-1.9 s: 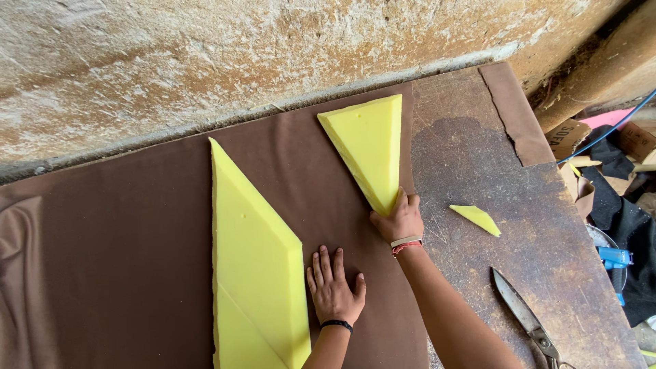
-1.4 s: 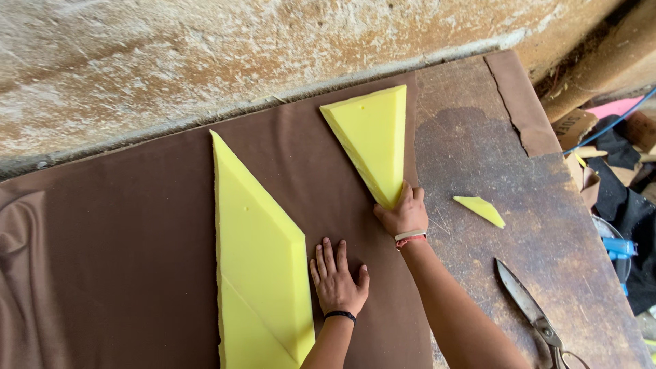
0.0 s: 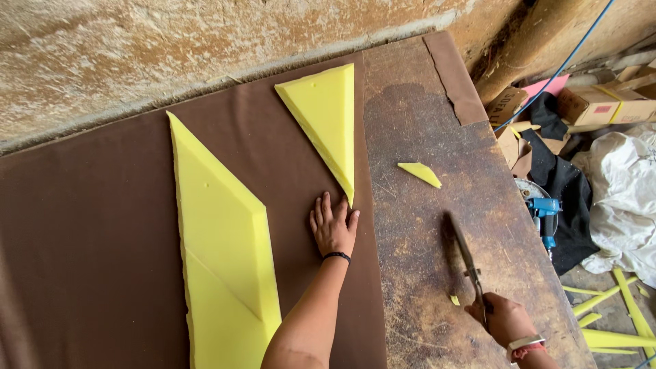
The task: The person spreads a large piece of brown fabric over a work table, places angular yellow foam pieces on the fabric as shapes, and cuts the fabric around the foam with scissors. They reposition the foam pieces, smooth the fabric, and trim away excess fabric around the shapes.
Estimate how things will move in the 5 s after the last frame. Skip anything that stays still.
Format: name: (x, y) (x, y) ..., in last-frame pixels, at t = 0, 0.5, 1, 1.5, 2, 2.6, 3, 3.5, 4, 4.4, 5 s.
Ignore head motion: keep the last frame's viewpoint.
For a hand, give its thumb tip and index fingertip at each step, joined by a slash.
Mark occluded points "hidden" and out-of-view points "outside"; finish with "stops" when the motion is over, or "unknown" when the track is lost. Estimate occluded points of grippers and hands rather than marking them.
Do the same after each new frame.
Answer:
large metal scissors: (472, 273) (434, 266) (411, 247) (410, 247) (419, 255) (434, 270) (407, 263) (395, 264) (370, 240) (354, 227) (330, 203)
left hand: (357, 212)/(344, 196) (359, 175)/(316, 159) (350, 167)/(315, 153) (349, 169)/(312, 155) (330, 229)/(312, 207) (330, 232)/(313, 212) (331, 234)/(314, 214) (332, 234)/(316, 218) (332, 234)/(319, 223) stops
right hand: (467, 307)/(479, 308) (430, 297)/(449, 308) (410, 279)/(425, 288) (410, 278)/(424, 285) (422, 286)/(438, 293) (446, 301)/(462, 304) (418, 293)/(435, 290) (400, 295)/(417, 297) (375, 277)/(398, 284) (355, 260)/(379, 269) (331, 229)/(348, 234)

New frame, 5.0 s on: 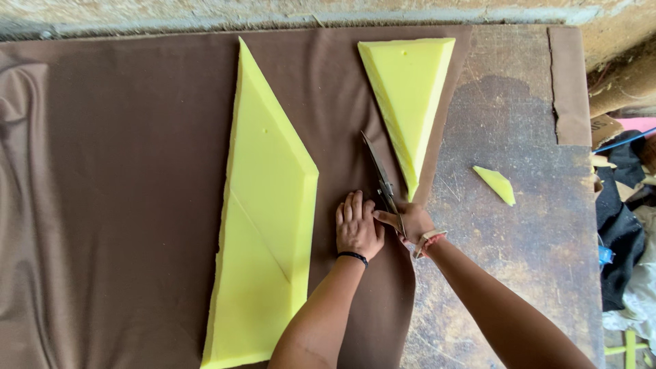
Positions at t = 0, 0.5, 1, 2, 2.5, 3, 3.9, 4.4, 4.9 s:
triangular yellow foam piece: (409, 97) (409, 97) (409, 97) (409, 97) (409, 97) (409, 97) (405, 94) (473, 127) (428, 214)
large metal scissors: (385, 189) (370, 150) (364, 129) (343, 73) (337, 57) (393, 107) (501, 192) stops
triangular brown fabric piece: hidden hidden hidden (379, 137) (379, 137) (379, 137) (379, 137) (403, 95) (467, 103)
left hand: (378, 224)/(369, 202) (380, 221)/(369, 200) (379, 218)/(370, 200) (407, 197)/(384, 162) (410, 192)/(386, 158) (401, 192)/(383, 161) (416, 232)/(398, 195) (403, 190)/(399, 186) (434, 167)/(438, 156)
right hand: (377, 215)/(392, 224) (362, 176)/(375, 194) (353, 149)/(374, 165) (330, 87)/(351, 104) (328, 75)/(344, 96) (386, 136)/(392, 154) (395, 177)/(429, 160) (481, 223)/(485, 219) (433, 301)/(443, 288)

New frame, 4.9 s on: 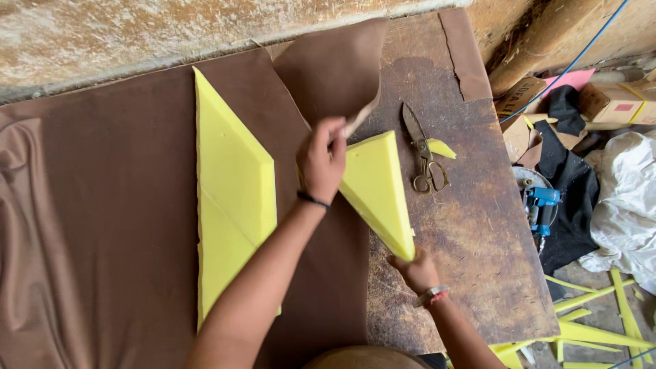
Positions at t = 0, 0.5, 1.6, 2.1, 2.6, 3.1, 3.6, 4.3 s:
triangular yellow foam piece: (377, 187) (394, 220) (364, 142) (359, 127) (379, 140) (389, 151) (398, 158) (391, 182)
large metal scissors: (422, 149) (422, 149) (415, 145) (421, 159) (435, 224) (440, 229) (445, 230) (451, 317)
triangular brown fabric piece: (333, 74) (350, 164) (347, 119) (337, 115) (334, 133) (334, 141) (337, 145) (351, 167)
left hand: (340, 132)/(338, 122) (375, 238)/(376, 227) (373, 159)/(377, 131) (366, 143)/(366, 122) (387, 157)/(389, 132) (397, 177)/(409, 151) (397, 184)/(412, 157) (398, 239)/(415, 218)
right hand: (391, 258)/(400, 248) (416, 284)/(416, 278) (414, 171)/(419, 160) (412, 184)/(421, 193) (402, 251)/(439, 247) (410, 250)/(444, 257) (421, 252)/(450, 264) (423, 341)/(453, 351)

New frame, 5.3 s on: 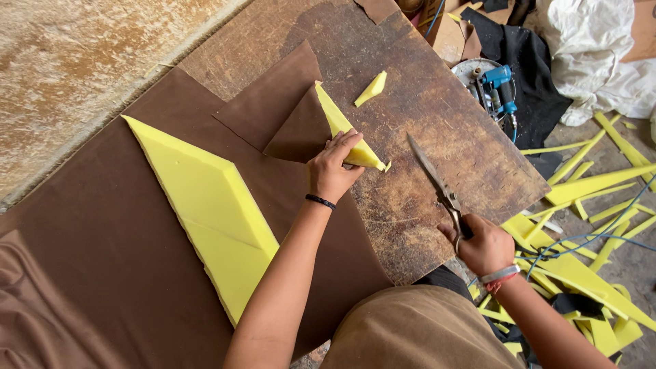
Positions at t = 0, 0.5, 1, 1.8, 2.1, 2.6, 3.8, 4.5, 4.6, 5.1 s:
triangular yellow foam piece: (338, 123) (378, 103) (384, 101) (376, 112) (346, 129) (338, 132) (368, 191) (377, 206) stops
large metal scissors: (447, 196) (470, 113) (487, 93) (509, 101) (450, 166) (436, 168) (428, 164) stops
triangular brown fabric piece: (284, 111) (280, 99) (276, 92) (278, 96) (288, 115) (284, 116) (310, 134) (318, 141) (320, 141) (334, 143)
left hand: (360, 159)/(358, 128) (378, 122)/(382, 91) (387, 117)/(393, 85) (379, 132)/(386, 98) (378, 177)/(380, 151) (352, 177)/(365, 159) (368, 188)/(371, 179) (274, 145)/(281, 158) (271, 134)/(271, 153) (268, 135)/(263, 141)
right hand: (437, 227)/(462, 227) (502, 127)/(526, 116) (534, 101)/(558, 82) (504, 136)/(530, 137) (449, 193)/(469, 198) (428, 200)/(430, 195) (378, 198)/(377, 194) (376, 174)/(370, 171) (380, 173)/(372, 168) (422, 184)/(413, 179)

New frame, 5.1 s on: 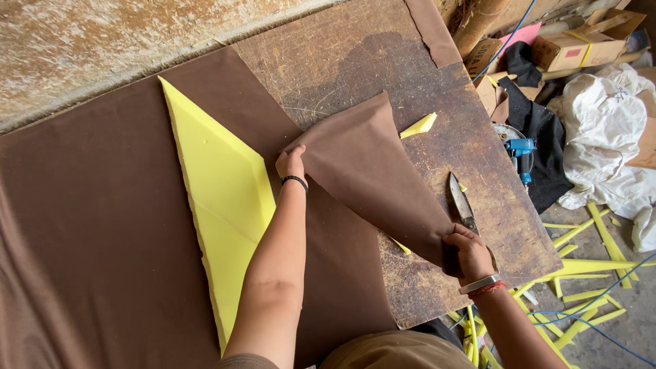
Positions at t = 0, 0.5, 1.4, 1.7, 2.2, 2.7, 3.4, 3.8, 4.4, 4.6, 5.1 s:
triangular brown fabric piece: (369, 172) (362, 177) (356, 154) (365, 140) (301, 151) (189, 302) outside outside outside outside outside
left hand: (303, 144)/(294, 148) (304, 156)/(300, 160) (325, 229)/(322, 220) (328, 259)/(327, 250) (265, 299)/(264, 291) outside outside outside outside outside outside
right hand: (447, 237)/(439, 229) (426, 258)/(426, 257) (389, 241)/(406, 222) (391, 223)/(402, 213) (337, 246)/(338, 237) outside outside outside outside outside outside

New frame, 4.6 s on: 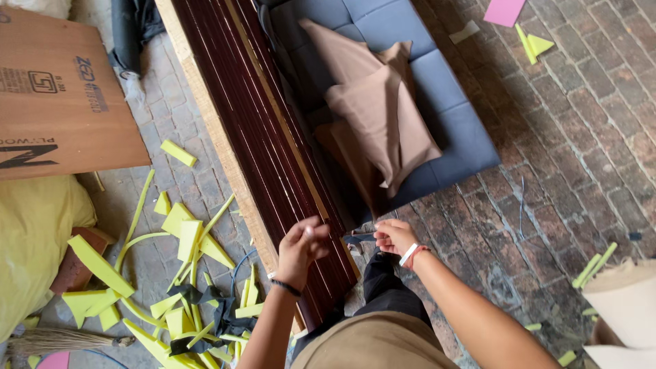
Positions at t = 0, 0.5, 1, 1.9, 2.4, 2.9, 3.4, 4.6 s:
left hand: (310, 226)/(317, 222) (309, 305)/(355, 271) outside outside outside outside outside outside
right hand: (380, 225)/(379, 225) (376, 302)/(360, 299) outside outside outside outside outside outside

